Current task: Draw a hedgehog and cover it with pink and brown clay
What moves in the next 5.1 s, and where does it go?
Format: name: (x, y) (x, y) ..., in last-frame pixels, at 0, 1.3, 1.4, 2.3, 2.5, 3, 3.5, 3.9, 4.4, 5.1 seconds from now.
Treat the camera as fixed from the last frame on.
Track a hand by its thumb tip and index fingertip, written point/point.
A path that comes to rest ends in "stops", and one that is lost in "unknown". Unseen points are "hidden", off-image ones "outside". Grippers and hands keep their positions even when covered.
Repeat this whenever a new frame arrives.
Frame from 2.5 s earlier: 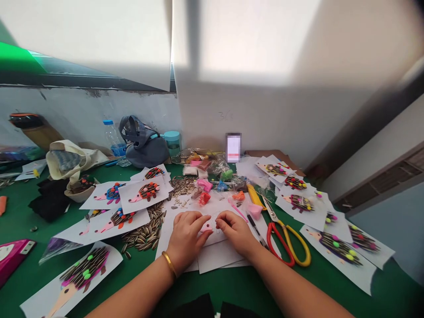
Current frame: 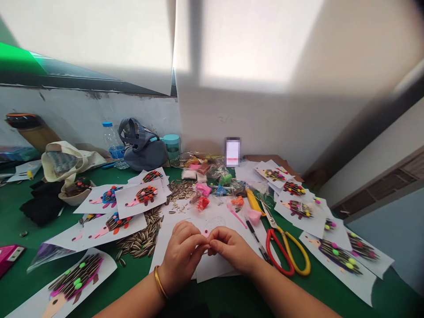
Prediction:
small pinch of red clay: (208, 240) (208, 239) (207, 238) (215, 222) (216, 223) (218, 224) (218, 223) hidden hidden hidden
left hand: (205, 242)/(209, 244) (205, 240)/(210, 238) (207, 241)/(207, 241) (202, 233)/(207, 233) (202, 234)/(201, 241) (203, 235)/(202, 244) (204, 236)/(206, 238) (205, 236)/(207, 236) (205, 237)/(203, 242) (203, 234)/(204, 242)
right hand: (209, 243)/(209, 245) (210, 240)/(206, 241) (210, 240)/(207, 243) (218, 225)/(213, 221) (219, 222)/(216, 223) (218, 225)/(219, 224) (218, 226)/(217, 221) (223, 220)/(223, 231) (220, 225)/(223, 229) (223, 218)/(222, 230)

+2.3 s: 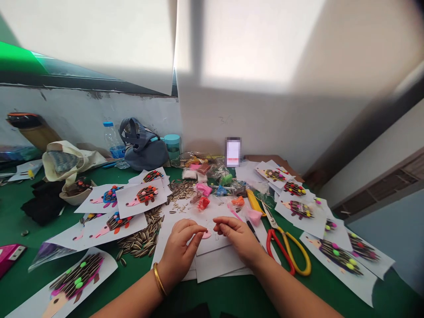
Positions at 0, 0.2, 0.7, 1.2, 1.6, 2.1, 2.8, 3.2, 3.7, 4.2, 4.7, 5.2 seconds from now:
left hand: (203, 233)/(208, 233) (202, 234)/(202, 241) (203, 235)/(203, 243) (204, 235)/(207, 238) (205, 236)/(208, 236) (205, 237)/(204, 242) (204, 234)/(204, 242) (204, 235)/(206, 238) (205, 234)/(205, 240) (199, 229)/(201, 231) stops
right hand: (219, 225)/(213, 221) (219, 222)/(217, 223) (218, 224)/(219, 224) (218, 225)/(218, 221) (224, 220)/(224, 231) (221, 224)/(224, 229) (224, 218)/(222, 230) (222, 221)/(222, 228) (222, 220)/(222, 228) (222, 220)/(222, 229) (221, 220)/(222, 227) (219, 223)/(218, 221)

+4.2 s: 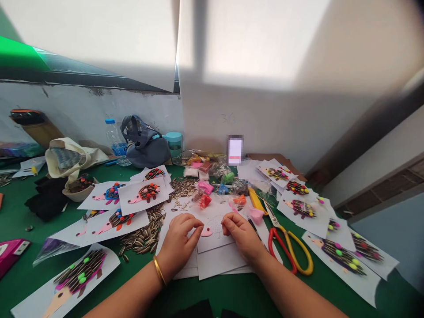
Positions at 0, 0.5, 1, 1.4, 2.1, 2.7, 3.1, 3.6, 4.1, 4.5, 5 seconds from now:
left hand: (201, 227)/(203, 229) (201, 233)/(203, 233) (201, 230)/(203, 231) (211, 239)/(213, 239) (208, 240)/(217, 236) (213, 246)/(211, 249) (213, 241)/(209, 245) (214, 242)/(212, 244) (212, 242)/(215, 247) (212, 243)/(208, 250) (212, 242)/(209, 247)
right hand: (224, 218)/(224, 227) (223, 218)/(224, 226) (221, 221)/(220, 220) (212, 235)/(212, 239) (212, 237)/(207, 249) (208, 248)/(205, 244) (209, 248)/(206, 243) (215, 244)/(211, 243) (209, 248)/(209, 243) stops

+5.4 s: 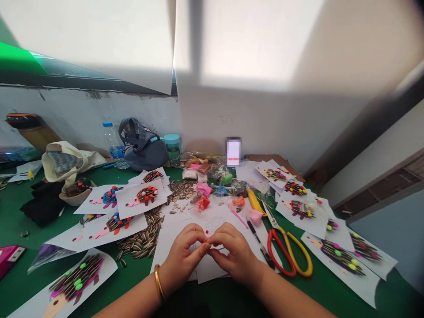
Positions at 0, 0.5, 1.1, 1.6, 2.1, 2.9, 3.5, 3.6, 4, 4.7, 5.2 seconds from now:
left hand: (209, 243)/(208, 248) (210, 243)/(212, 248) (210, 244)/(211, 248) (210, 244)/(210, 247) (210, 244)/(212, 247) (209, 243)/(209, 248) (206, 236)/(207, 241) (203, 231)/(203, 237) (197, 226)/(199, 220) (197, 228)/(200, 220) (197, 230)/(202, 223)
right hand: (210, 249)/(207, 245) (208, 250)/(207, 244) (212, 247)/(208, 245) (213, 247)/(208, 245) (212, 247)/(209, 246) (212, 247)/(208, 246) (228, 225)/(225, 227) (234, 218)/(231, 218) (242, 221)/(239, 221) (244, 217)/(245, 224) (251, 208)/(246, 209)

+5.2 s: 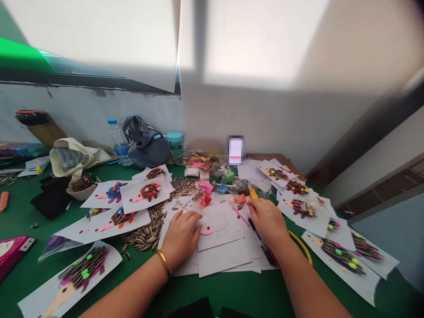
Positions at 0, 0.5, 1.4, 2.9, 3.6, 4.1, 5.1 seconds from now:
brown clay in small clear bag: (197, 195) (197, 195) hidden (196, 185) (201, 223) (200, 223) (202, 227)
left hand: (198, 226)/(203, 219) (198, 229)/(203, 222) (196, 232)/(203, 225) (205, 232)/(202, 215) (200, 219)/(197, 220) (204, 225)/(201, 221) (205, 225)/(203, 226)
right hand: (252, 205)/(248, 206) (242, 208)/(235, 207) (187, 212)/(190, 204) (203, 186)/(202, 188) (210, 227)/(207, 224) (215, 226)/(216, 222) (212, 230)/(207, 227)

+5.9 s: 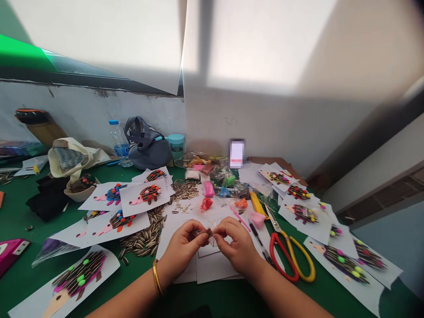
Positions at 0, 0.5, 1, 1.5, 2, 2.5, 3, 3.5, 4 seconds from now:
brown clay in small clear bag: (207, 233) (206, 232) (206, 231) (203, 227) (201, 226) (186, 212) stops
small piece of brown clay: hidden hidden (218, 230) (215, 224) (219, 226) (220, 221) (215, 228) (210, 235) hidden
left hand: (209, 235)/(205, 235) (208, 234)/(205, 234) (208, 233)/(204, 232) (204, 229)/(201, 227) (202, 228)/(200, 226) (189, 217)/(192, 211) (201, 229)/(201, 219) (207, 240)/(210, 237) (198, 230)/(197, 235)
right hand: (216, 235)/(214, 238) (217, 234)/(213, 235) (220, 227)/(219, 235) (220, 225)/(212, 219) (220, 225)/(220, 231) (223, 218)/(221, 217) (216, 229)/(215, 230) (210, 235)/(208, 253) (226, 221)/(218, 228)

